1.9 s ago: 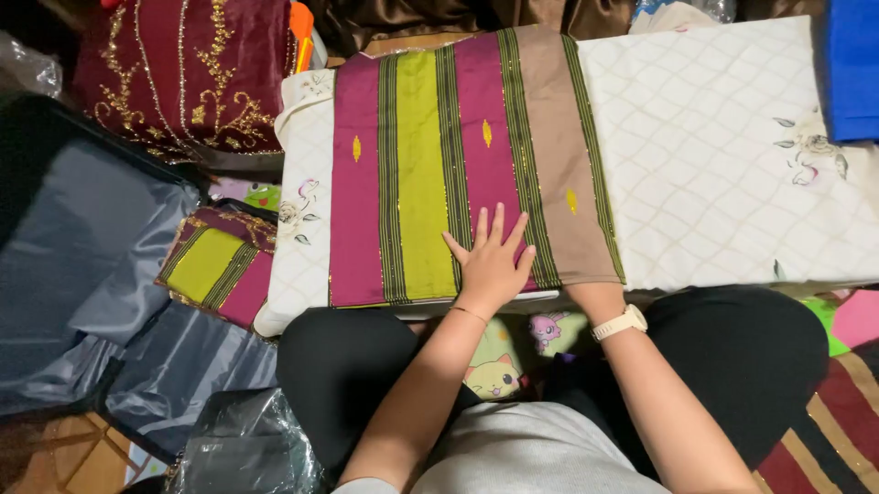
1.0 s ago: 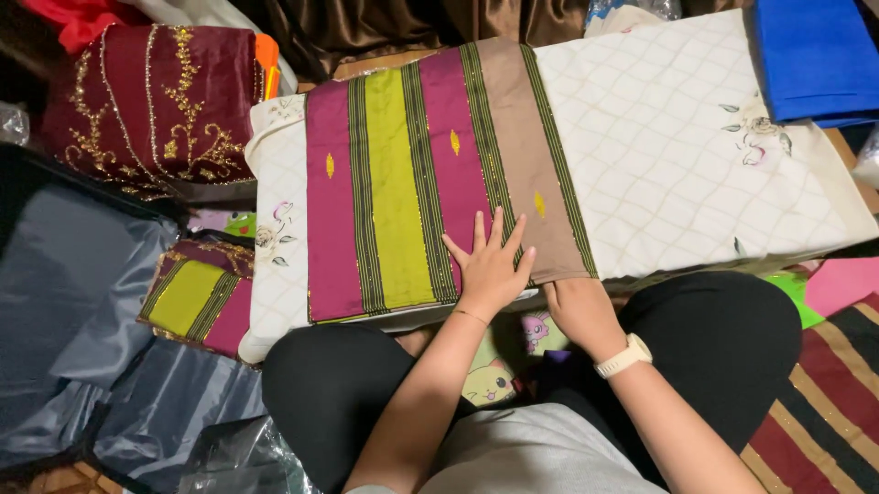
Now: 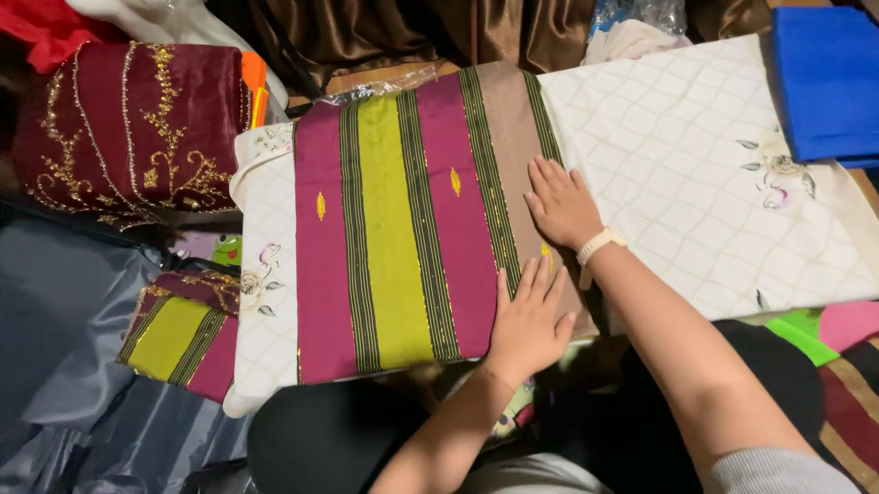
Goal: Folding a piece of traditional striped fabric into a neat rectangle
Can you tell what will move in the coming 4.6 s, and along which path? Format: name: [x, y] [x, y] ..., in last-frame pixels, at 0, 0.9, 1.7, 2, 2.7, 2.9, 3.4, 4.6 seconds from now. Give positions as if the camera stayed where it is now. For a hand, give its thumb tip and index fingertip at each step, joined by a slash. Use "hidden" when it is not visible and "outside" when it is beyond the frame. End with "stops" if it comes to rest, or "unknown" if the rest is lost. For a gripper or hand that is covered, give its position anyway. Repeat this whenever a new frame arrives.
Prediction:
magenta, green and tan striped fabric: [433, 222] [433, 222] [430, 226] [440, 216] [541, 197] [528, 201] [486, 206] [459, 217]
left hand: [571, 318]/[562, 272] [568, 316]/[554, 269] [578, 342]/[593, 317] [582, 337]/[586, 321] [533, 361]/[559, 348] [421, 346]/[455, 334] [434, 339]/[438, 290] [393, 286]/[375, 264]
right hand: [526, 195]/[529, 165] [513, 147]/[525, 119] [525, 129]/[539, 124] [545, 111]/[546, 114] [664, 171]/[648, 160] [638, 218]/[618, 212] [562, 260]/[545, 267] [640, 261]/[654, 253]

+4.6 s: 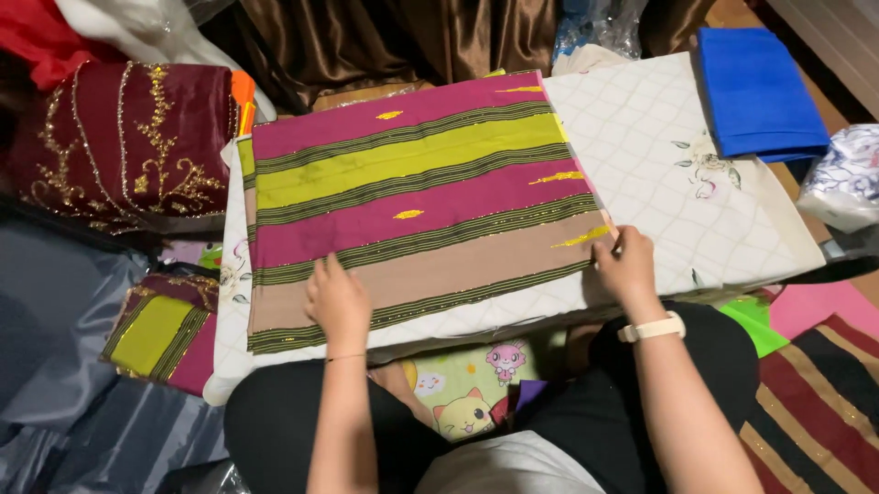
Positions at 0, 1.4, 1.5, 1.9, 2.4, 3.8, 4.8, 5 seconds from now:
magenta, green and tan striped fabric: [419, 206] [408, 188] [407, 186] [392, 186] [399, 186] [409, 201] stops
left hand: [361, 273]/[344, 254] [270, 323]/[268, 331] [277, 323]/[269, 332] [284, 326]/[270, 331] [270, 338]/[264, 349] [299, 327]/[273, 309] [395, 288]/[373, 261] [435, 279]/[422, 248]
right hand: [586, 244]/[600, 237] [251, 202]/[266, 168] [255, 192]/[266, 160] [260, 196]/[240, 159] [254, 202]/[247, 168] [335, 320]/[322, 285] [515, 251]/[530, 225] [455, 272]/[451, 244]

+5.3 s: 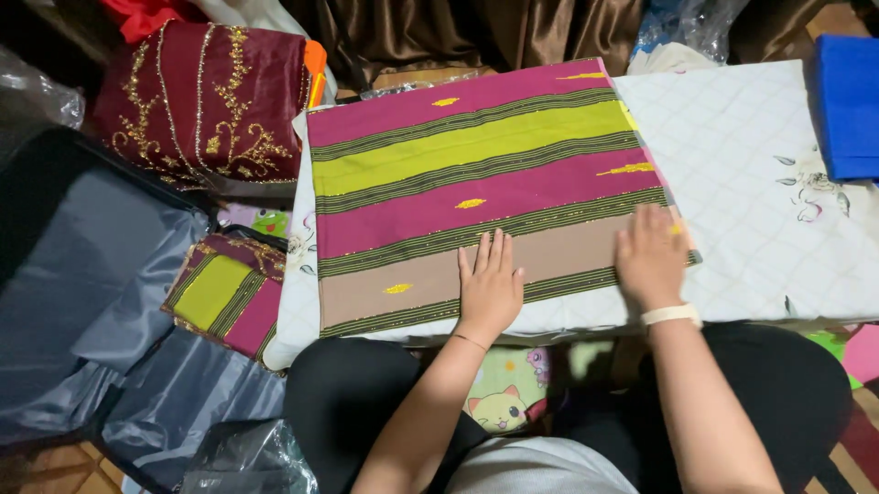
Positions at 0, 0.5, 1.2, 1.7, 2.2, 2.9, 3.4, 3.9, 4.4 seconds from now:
left hand: [520, 272]/[508, 238] [512, 248]/[498, 217] [544, 247]/[549, 211] [560, 243]/[548, 212] [557, 247]/[540, 216] [559, 244]/[543, 208] [559, 239]/[539, 202] [558, 244]/[541, 211] [551, 238]/[541, 207]
right hand: [608, 234]/[623, 207] [521, 230]/[513, 200] [570, 241]/[571, 207] [581, 239]/[584, 209] [531, 184]/[523, 161] [505, 158]/[502, 133] [530, 101]/[537, 79] [530, 198]/[523, 169] [571, 213]/[580, 184]

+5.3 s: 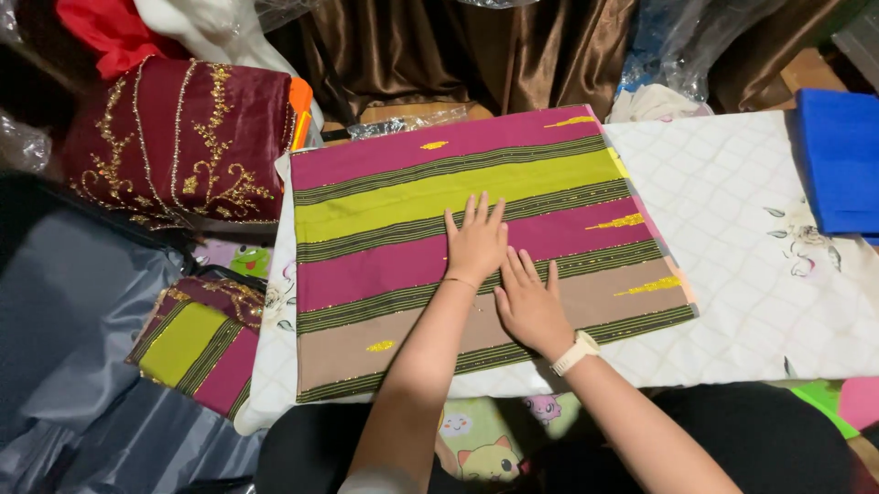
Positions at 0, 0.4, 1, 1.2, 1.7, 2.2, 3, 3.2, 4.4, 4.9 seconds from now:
left hand: [503, 228]/[500, 202] [398, 202]/[385, 181] [423, 277]/[405, 249] [392, 288]/[367, 265] [406, 333]/[386, 303] [430, 335]/[406, 303] [409, 317]/[367, 295] [419, 319]/[373, 299] [431, 319]/[390, 290] [444, 311]/[408, 283]
right hand: [498, 290]/[501, 259] [491, 282]/[490, 250] [493, 303]/[493, 268] [519, 300]/[528, 268] [537, 318]/[539, 282] [550, 312]/[560, 283] [366, 286]/[345, 274] [335, 267]/[317, 253] [417, 204]/[414, 174] [473, 156]/[479, 132]

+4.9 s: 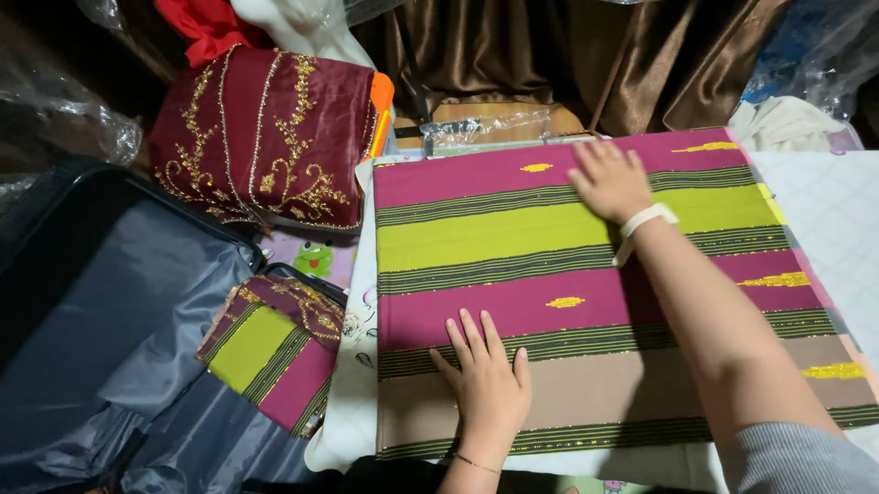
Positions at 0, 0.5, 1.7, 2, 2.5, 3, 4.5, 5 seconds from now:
magenta, green and tan striped fabric: [591, 285] [591, 285] [591, 285] [591, 285] [591, 285] [591, 285] [574, 310] [565, 311]
left hand: [524, 352]/[485, 316] [524, 346]/[485, 310] [653, 319]/[639, 277] [653, 321]/[638, 280] [610, 417]/[599, 362] [551, 414]/[555, 370] [591, 440]/[600, 407] [628, 382]/[619, 345]
right hand: [567, 175]/[573, 147] [617, 205]/[622, 173] [691, 301]/[701, 268] [725, 341]/[730, 303] [630, 417]/[626, 367] [596, 407]/[583, 388] [716, 397]/[718, 408] [662, 376]/[667, 360]

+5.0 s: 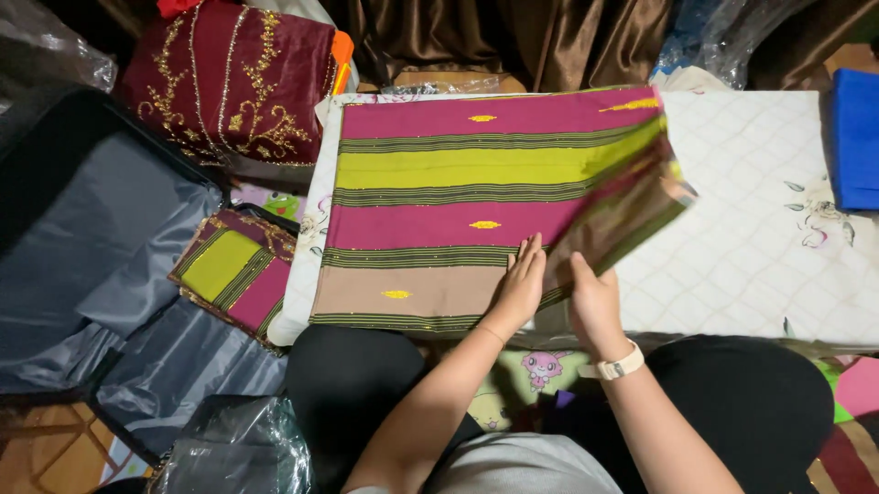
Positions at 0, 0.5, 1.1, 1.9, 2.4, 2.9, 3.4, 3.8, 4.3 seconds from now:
magenta, green and tan striped fabric: [503, 213] [455, 202] [425, 185] [404, 190] [412, 194] [511, 205] [523, 212] [520, 216] [526, 211]
left hand: [545, 253]/[543, 233] [503, 229]/[494, 234] [443, 280]/[436, 266] [438, 306]/[447, 308] [449, 302]/[463, 312] [507, 308]/[515, 318] [459, 312]/[458, 306] [445, 306]/[451, 308] [481, 286]/[460, 251]
right hand: [578, 258]/[585, 251] [477, 265]/[472, 197] [420, 273]/[392, 225] [391, 303]/[345, 280] [478, 222]/[496, 213] [578, 226]/[579, 223] [522, 286]/[521, 249] [517, 290]/[521, 255] [491, 280]/[456, 254]

